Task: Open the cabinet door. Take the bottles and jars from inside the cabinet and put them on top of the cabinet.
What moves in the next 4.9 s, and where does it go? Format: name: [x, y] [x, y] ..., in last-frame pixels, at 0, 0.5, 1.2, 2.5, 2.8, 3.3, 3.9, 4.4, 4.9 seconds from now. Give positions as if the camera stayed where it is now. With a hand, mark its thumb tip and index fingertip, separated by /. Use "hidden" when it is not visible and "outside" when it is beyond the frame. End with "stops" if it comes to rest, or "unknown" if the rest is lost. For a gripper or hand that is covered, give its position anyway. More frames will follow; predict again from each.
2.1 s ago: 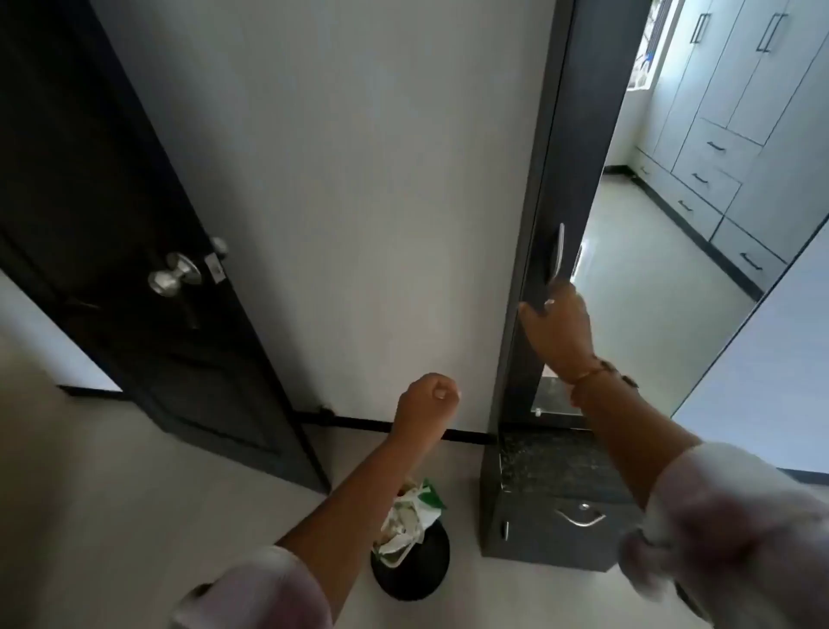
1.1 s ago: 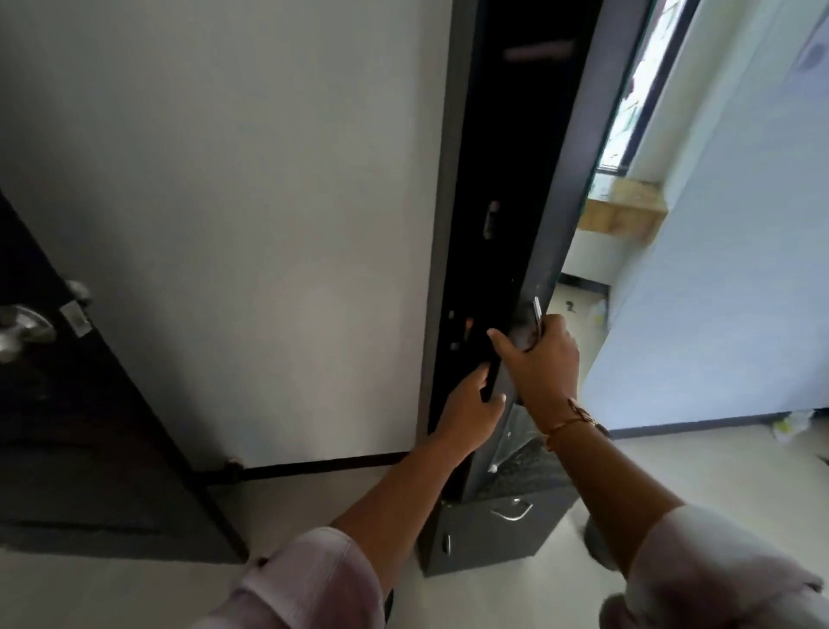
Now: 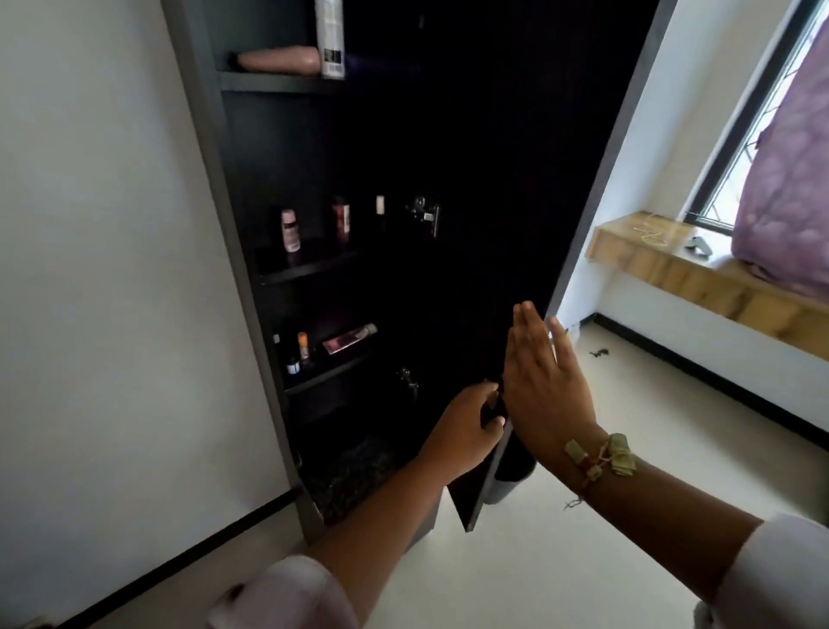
black mirrored cabinet door: [531, 220] [562, 222] [553, 212] [422, 318] stops
small orange-capped bottle: [303, 346] [303, 346] [303, 346] [303, 346] [303, 346] [306, 349] [356, 439] [352, 464] [349, 467]
small dark blue nail polish bottle: [293, 364] [293, 364] [293, 364] hidden hidden [301, 352] [318, 459] [328, 468] [330, 476]
left hand: [503, 412]/[499, 379] [536, 373]/[525, 317] [542, 367]/[528, 307] [319, 364]/[300, 344] [308, 356]/[288, 335] [302, 349]/[305, 343] [323, 451]/[322, 444] [330, 463]/[330, 457] [335, 471]/[331, 463]
right hand: [512, 375]/[524, 320] [547, 358]/[560, 305] [556, 353]/[561, 303] [346, 348]/[345, 337] [318, 341]/[309, 318] [314, 342]/[305, 341] [355, 441]/[353, 433] [351, 459]/[351, 464] [346, 466]/[340, 464]

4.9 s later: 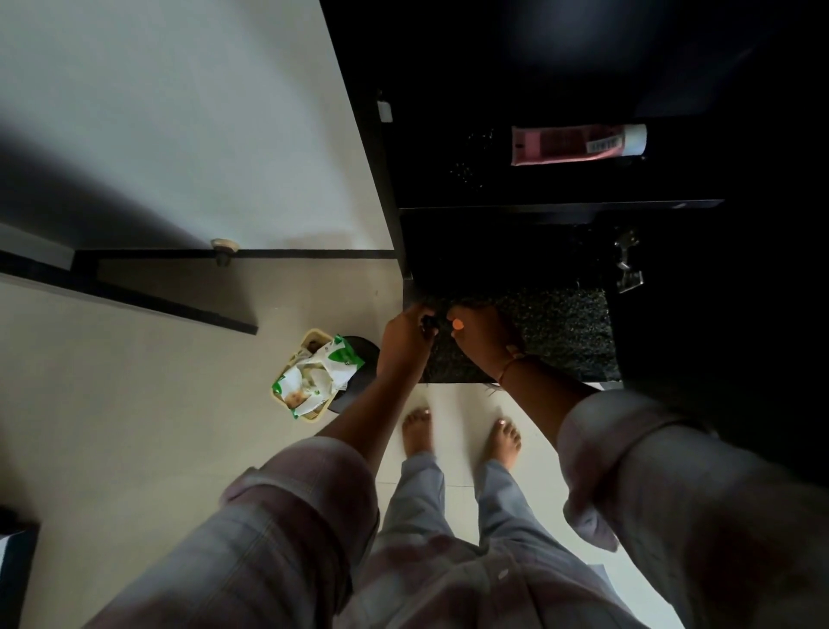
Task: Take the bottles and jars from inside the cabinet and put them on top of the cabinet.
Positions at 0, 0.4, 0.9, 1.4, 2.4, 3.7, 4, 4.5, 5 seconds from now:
small dark blue nail polish bottle: [429, 323] [427, 323] [433, 320] [437, 329] [450, 358] stops
small dark glass jar: hidden hidden hidden hidden [480, 143] [432, 326] stops
pink tube with white cap: [578, 144] [578, 144] [578, 144] [578, 144] [563, 143] [479, 334] stops
left hand: [434, 328]/[436, 314] [436, 329]/[428, 307] [446, 335]/[435, 302] [451, 313]/[441, 283] [522, 183]/[518, 152] [433, 337]/[428, 322] [431, 335]/[426, 323] [442, 336]/[432, 309] [491, 275]/[489, 240]
right hand: [452, 326]/[448, 315] [452, 328]/[448, 306] [455, 329]/[454, 301] [465, 318]/[476, 292] [578, 175]/[604, 132] [469, 350]/[473, 356] [464, 336]/[474, 348] [493, 336]/[500, 334] [517, 280]/[527, 261]

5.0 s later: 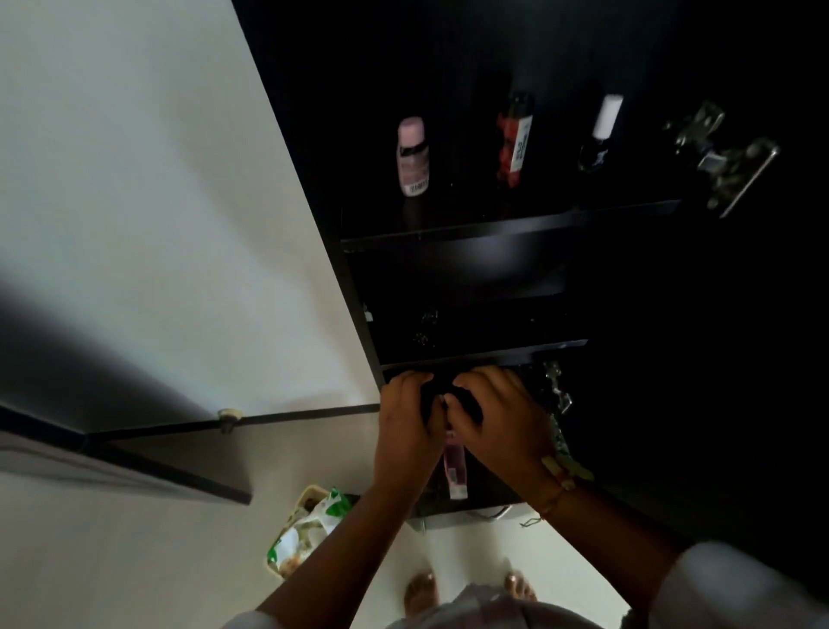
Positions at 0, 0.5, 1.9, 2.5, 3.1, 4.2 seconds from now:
small pink-capped bottle: [412, 157] [412, 157] [405, 465] [408, 479] [419, 483] hidden
red bottle with black cap: [514, 140] [514, 140] [470, 453] [437, 480] [433, 476] hidden
left hand: [440, 397]/[434, 375] [452, 172]/[410, 110] [414, 456]/[408, 458] [414, 479]/[409, 474] [420, 476]/[415, 468] [510, 95]/[502, 32]
right hand: [452, 397]/[459, 385] [489, 164]/[537, 106] [459, 464]/[464, 444] [440, 491]/[438, 473] [426, 487]/[428, 456] [617, 77]/[654, 23]

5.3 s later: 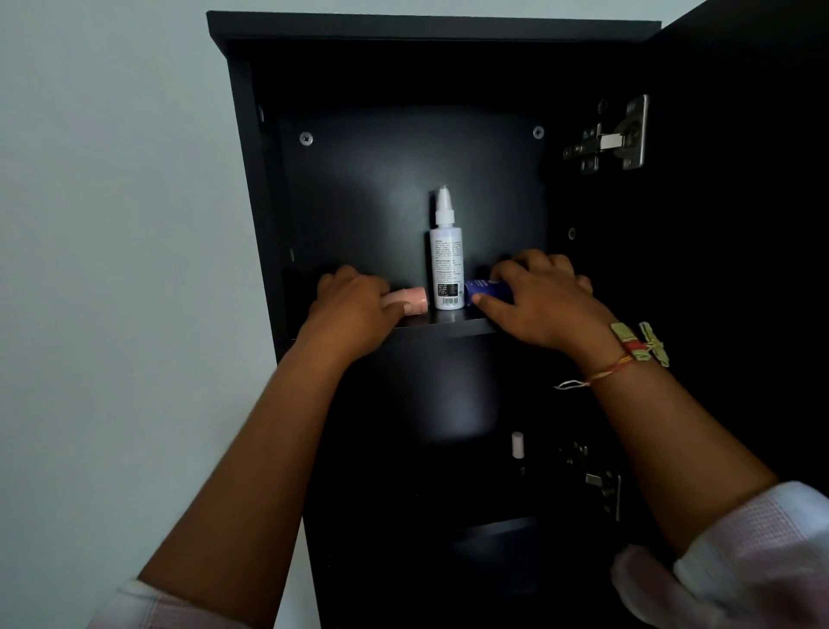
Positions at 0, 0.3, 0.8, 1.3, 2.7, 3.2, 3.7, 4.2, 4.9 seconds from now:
peach-colored bottle: [396, 302] [403, 302] [410, 306] [388, 340] outside outside outside outside outside
blue lotion bottle: [492, 292] [494, 294] [505, 303] [495, 320] outside outside outside outside outside
left hand: [404, 299]/[389, 294] [408, 305]/[403, 294] [400, 316]/[400, 305] [397, 354]/[385, 322] outside outside outside outside [436, 527]/[413, 480]
right hand: [476, 295]/[492, 276] [480, 295]/[499, 277] [511, 321]/[493, 288] [483, 349]/[493, 321] outside outside outside outside [475, 504]/[496, 470]

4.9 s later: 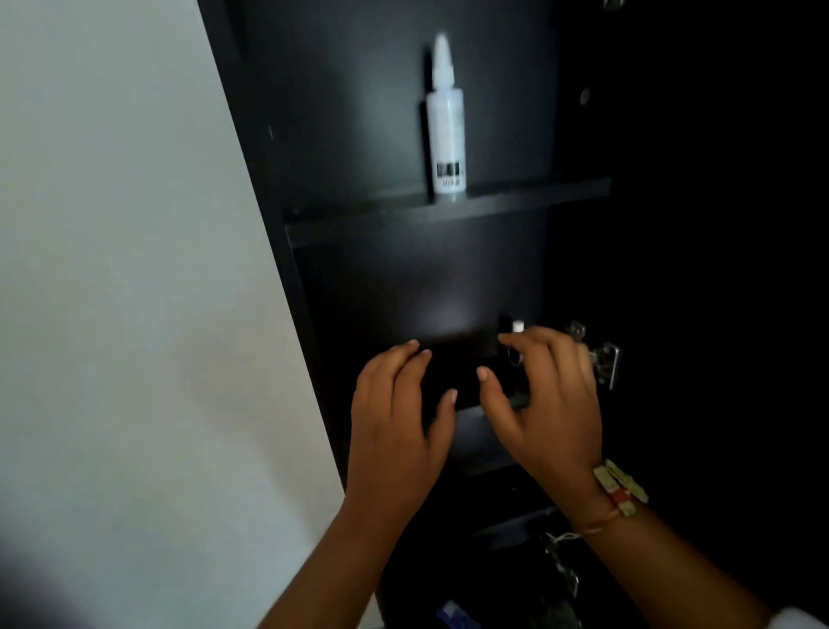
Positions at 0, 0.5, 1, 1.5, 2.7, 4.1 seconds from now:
white spray bottle: [446, 126] [446, 126] [446, 118] [466, 105] outside outside
left hand: [450, 395]/[425, 356] [449, 134]/[406, 90] [468, 130]/[440, 121] [486, 123]/[469, 106] outside outside
right hand: [486, 372]/[504, 342] [484, 131]/[510, 106] [467, 156]/[484, 130] [469, 156]/[476, 111] outside outside

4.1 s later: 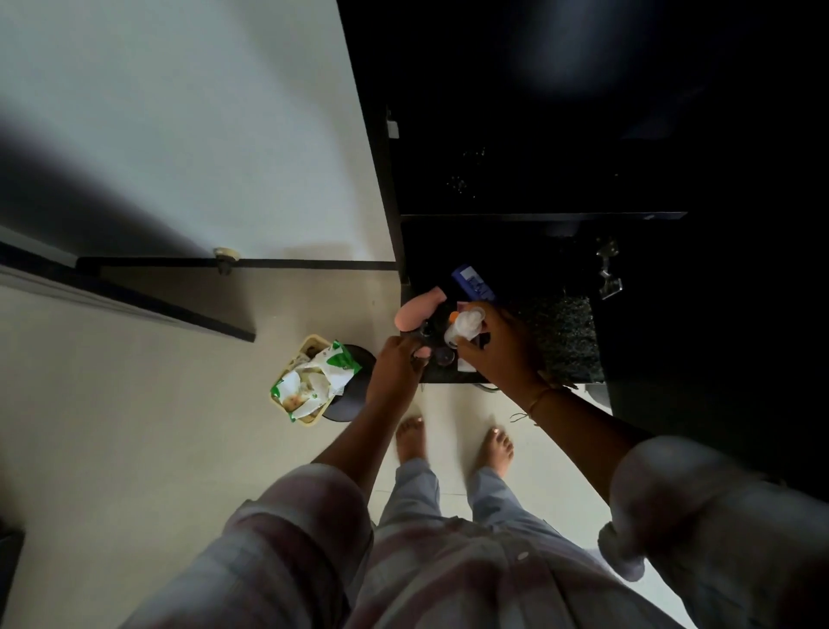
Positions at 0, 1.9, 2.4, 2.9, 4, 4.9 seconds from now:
black nail polish with white cap: outside outside outside outside outside [494, 320]
white spray bottle: [465, 327] [411, 342] stops
left hand: [427, 353]/[424, 347] [421, 368]/[419, 356] [423, 368]/[393, 325] [585, 185]/[566, 79] outside [429, 332]/[424, 305]
right hand: [457, 340]/[464, 312] [414, 342]/[407, 322] [450, 349]/[444, 312] [641, 128]/[700, 70] outside [491, 329]/[494, 330]

